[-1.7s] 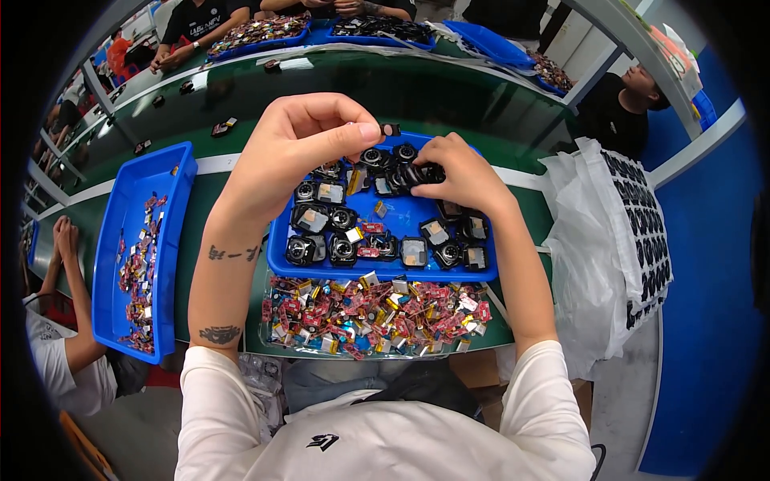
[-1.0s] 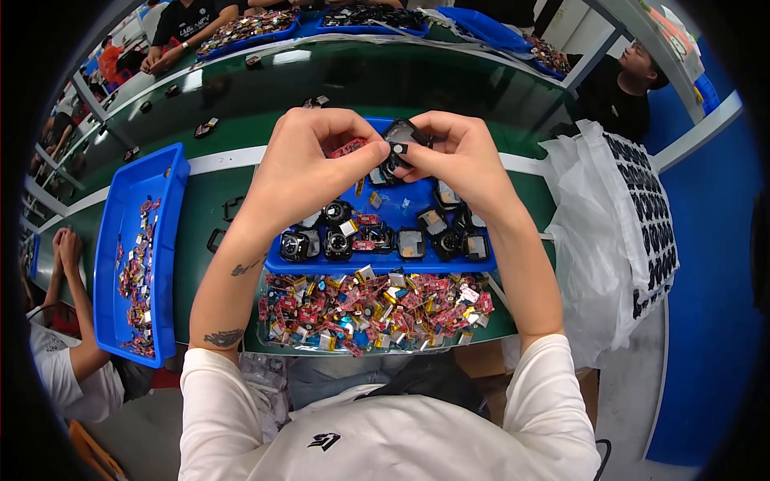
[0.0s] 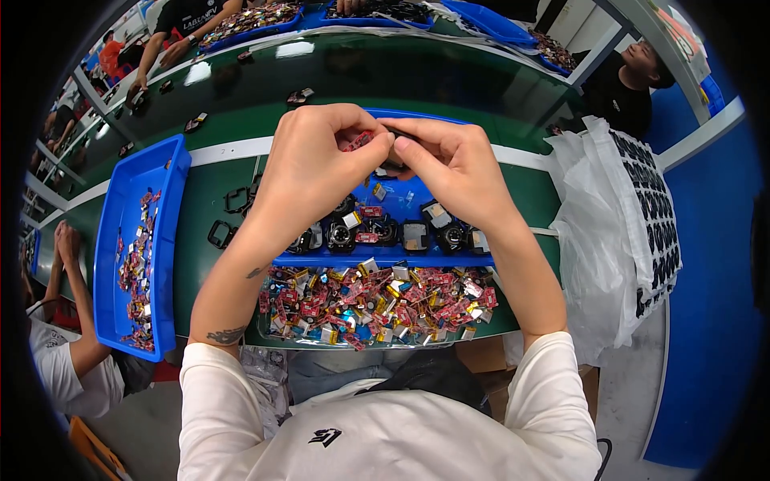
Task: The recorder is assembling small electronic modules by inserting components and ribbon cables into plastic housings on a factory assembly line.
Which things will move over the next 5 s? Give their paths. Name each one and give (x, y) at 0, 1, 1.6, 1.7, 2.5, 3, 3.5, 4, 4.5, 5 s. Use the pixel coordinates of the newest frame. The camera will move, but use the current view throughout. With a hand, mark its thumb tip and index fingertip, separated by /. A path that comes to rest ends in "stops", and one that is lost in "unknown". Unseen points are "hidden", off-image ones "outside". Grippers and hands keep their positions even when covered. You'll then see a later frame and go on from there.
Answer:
red circuit board with battery: (355, 141) (408, 114) (410, 81) (399, 95) (391, 86) stops
black plastic housing: (392, 149) (419, 115) (405, 80) (394, 96) (388, 85) stops
red circuit board with battery: (372, 210) (372, 210) (372, 210) (372, 210) (372, 203) (425, 143) (418, 136) (390, 136) (375, 133) (371, 133)
left hand: (383, 139)/(375, 137) (397, 120)/(389, 117) (401, 75)/(389, 79) (396, 89)/(381, 89) (365, 201)/(370, 192) (405, 138)/(408, 143) (392, 147)/(387, 138) (398, 145)/(386, 137) (407, 141)/(399, 144) (401, 134)/(400, 137)
right hand: (399, 139)/(383, 123) (419, 123)/(408, 104) (529, 83)/(530, 67) (523, 88)/(523, 71) (451, 134)/(448, 119) (434, 154)/(434, 138) (437, 136)/(438, 117) (435, 128)/(435, 115) stops

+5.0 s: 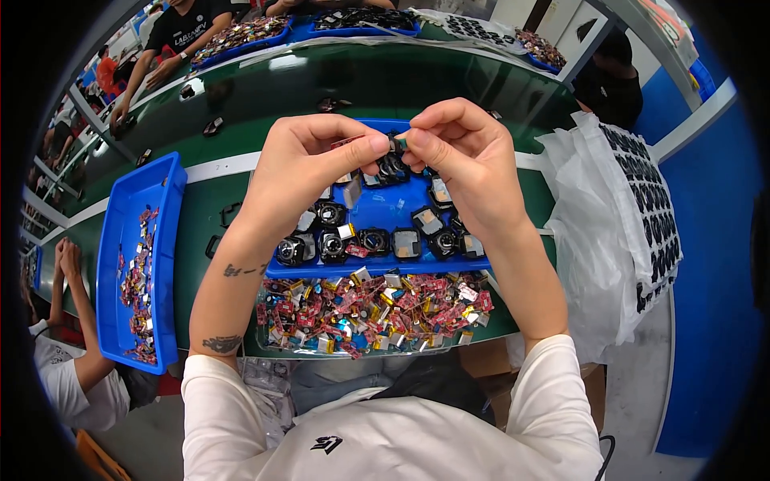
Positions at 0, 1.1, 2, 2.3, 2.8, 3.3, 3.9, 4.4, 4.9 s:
red circuit board with battery: (349, 144) (323, 125) (337, 143) (332, 147) (366, 142) (399, 141) (402, 141) (483, 78) (527, 127)
black plastic housing: hidden (403, 139) (385, 145) (379, 151) (389, 145) (419, 137) (408, 139) (489, 80) (528, 126)
left hand: (382, 143)/(382, 145) (358, 123)/(363, 123) (366, 138)/(365, 137) (362, 139)/(359, 135) (375, 140)/(374, 128) (383, 142)/(381, 140) (382, 135)/(365, 143) (272, 80)/(276, 88) (211, 71)/(230, 69)
right hand: (415, 133)/(415, 121) (409, 133)/(403, 127) (389, 144)/(383, 121) (382, 148)/(376, 127) (401, 129)/(399, 114) (408, 129)/(408, 114) (405, 136)/(408, 121) (490, 77)/(486, 74) (529, 124)/(535, 130)

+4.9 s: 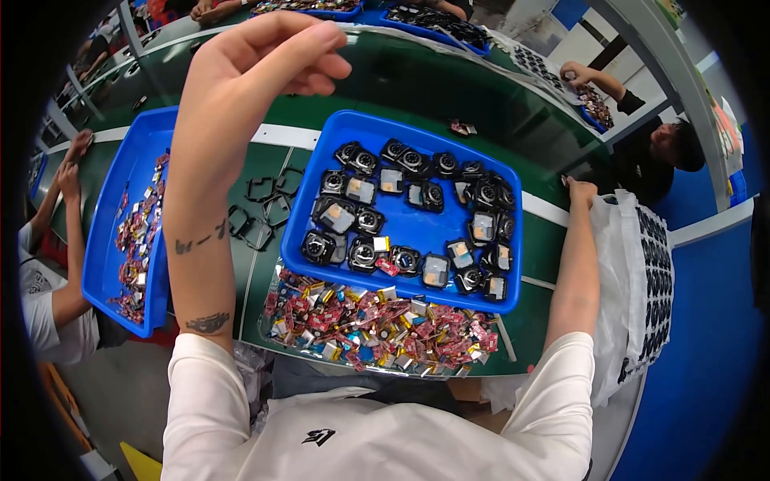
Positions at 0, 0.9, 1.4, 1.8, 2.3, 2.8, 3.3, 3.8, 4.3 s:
red circuit board with battery: (386, 266) (386, 266) (391, 256) (400, 229) (448, 205) (473, 181) (465, 190) (439, 187) (430, 173)
left hand: (322, 30)/(337, 36) (436, 113)/(430, 119) (437, 155)/(429, 148) (430, 164)/(418, 159) (450, 192)/(440, 194) (453, 185)/(445, 183) (458, 189)/(434, 181) (456, 208)/(453, 189) (464, 192)/(458, 184)
right hand: (567, 179)/(570, 186) (450, 238)/(444, 212) (411, 270)/(406, 257) (416, 231)/(412, 223) (462, 201)/(472, 175) (484, 187)/(486, 182) (475, 203)/(474, 172) (493, 191)/(488, 186) (502, 185)/(486, 189)

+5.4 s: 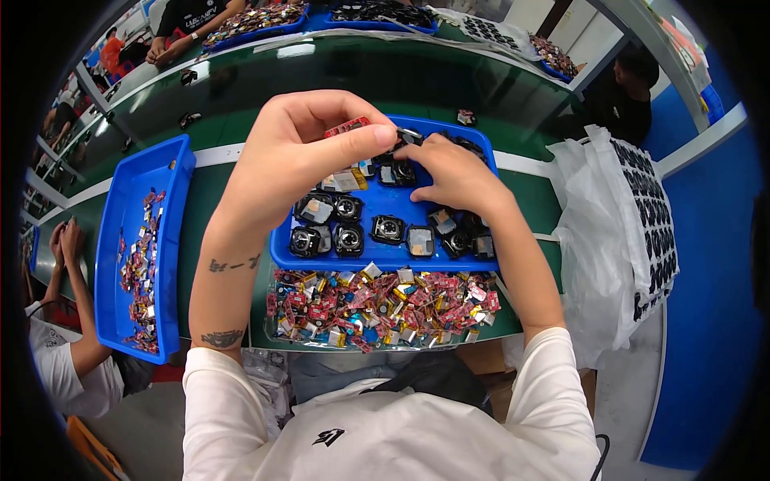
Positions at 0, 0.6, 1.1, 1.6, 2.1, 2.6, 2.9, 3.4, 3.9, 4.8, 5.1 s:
red circuit board with battery: (348, 127) (386, 144) (388, 155) (382, 152) (428, 132) (424, 127) (472, 92) (532, 134) (523, 131) stops
black plastic housing: (387, 174) (417, 135) (411, 152) (406, 157) (431, 135) (426, 130) (478, 96) (533, 135) (523, 132) stops
left hand: (387, 133)/(387, 134) (393, 146)/(386, 145) (388, 148)/(384, 145) (386, 144)/(381, 140) (397, 145)/(391, 136) (400, 136)/(383, 134) (356, 90)/(345, 96) (330, 65)/(327, 90) (357, 113)/(379, 86) (376, 125)/(372, 99) (383, 127)/(382, 115)
right hand: (422, 187)/(402, 154) (413, 146)/(404, 133) (398, 158)/(388, 138) (402, 150)/(387, 130) (433, 126)/(425, 111) (421, 140)/(420, 120) (480, 92)/(478, 89) (541, 129)/(548, 133) (386, 268)/(383, 251) (405, 129)/(427, 87) (399, 156)/(407, 135)

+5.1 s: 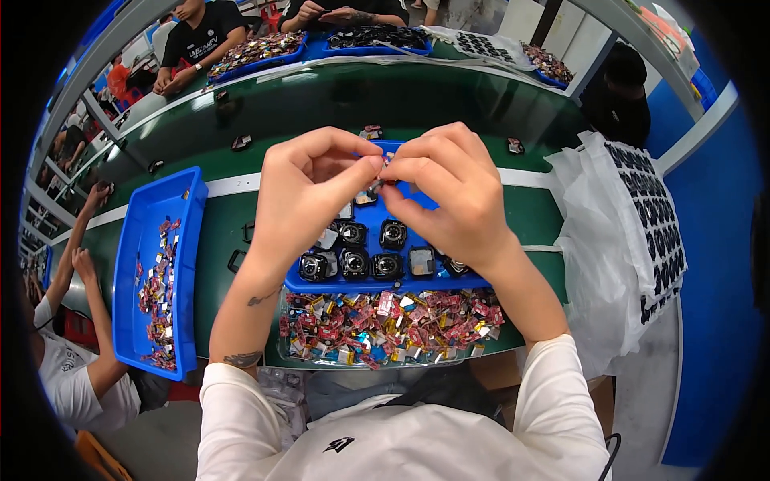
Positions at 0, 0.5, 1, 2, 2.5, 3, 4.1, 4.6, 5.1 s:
black plastic housing: (392, 234) (392, 234) (392, 234) (392, 234) (392, 234) (399, 232) (414, 160) (397, 180) (397, 182)
red circuit board with battery: (378, 168) (399, 189) (383, 166) (363, 180) (337, 151) (334, 160) (341, 164) (349, 176) (365, 176)
left hand: (375, 160)/(375, 148) (381, 184)/(379, 183) (391, 178)/(379, 169) (401, 192)/(393, 185) (373, 153)/(366, 153) (372, 163)/(368, 163) (375, 169)/(371, 167) (380, 183)/(376, 179) (388, 177)/(383, 174)
right hand: (392, 185)/(396, 166) (413, 178)/(413, 152) (409, 173)/(407, 151) (416, 174)/(409, 183) (424, 165)/(427, 157) (407, 245)/(390, 227) (420, 149)/(412, 137) (398, 187)/(381, 163) (403, 169)/(390, 159)

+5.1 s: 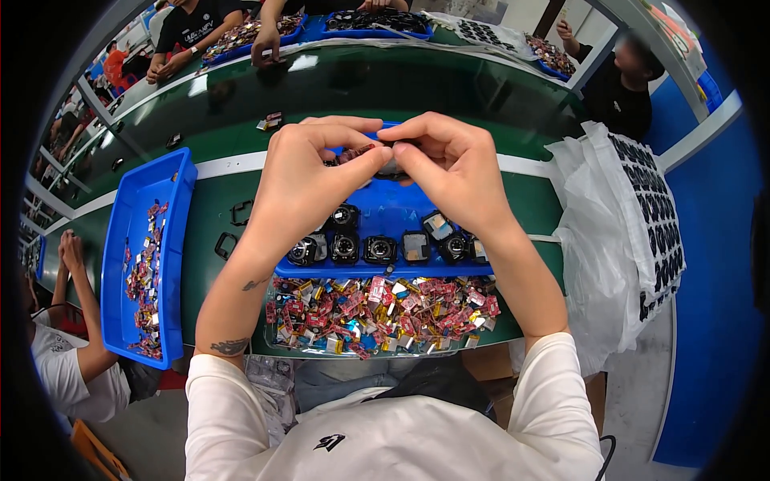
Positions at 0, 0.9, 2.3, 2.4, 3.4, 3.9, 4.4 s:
black plastic housing: (391, 160) (427, 133) (494, 136) stops
red circuit board with battery: (357, 153) (405, 140) (492, 134) stops
red circuit board with battery: hidden hidden hidden hidden (390, 138) (395, 147) (364, 116)
red circuit board with battery: hidden hidden hidden hidden (406, 188) (418, 199) (364, 171)
left hand: (382, 154)/(377, 152) (393, 152)/(394, 149) (361, 115)/(350, 125) (368, 123)/(354, 136) (367, 136)/(371, 147) (377, 154)/(379, 140) (355, 124)/(352, 121)
right hand: (398, 146)/(384, 136) (419, 129)/(416, 115) (487, 129)/(489, 122) (424, 228)/(412, 212) (407, 139)/(405, 123) (422, 150)/(418, 136) (378, 185)/(376, 132)

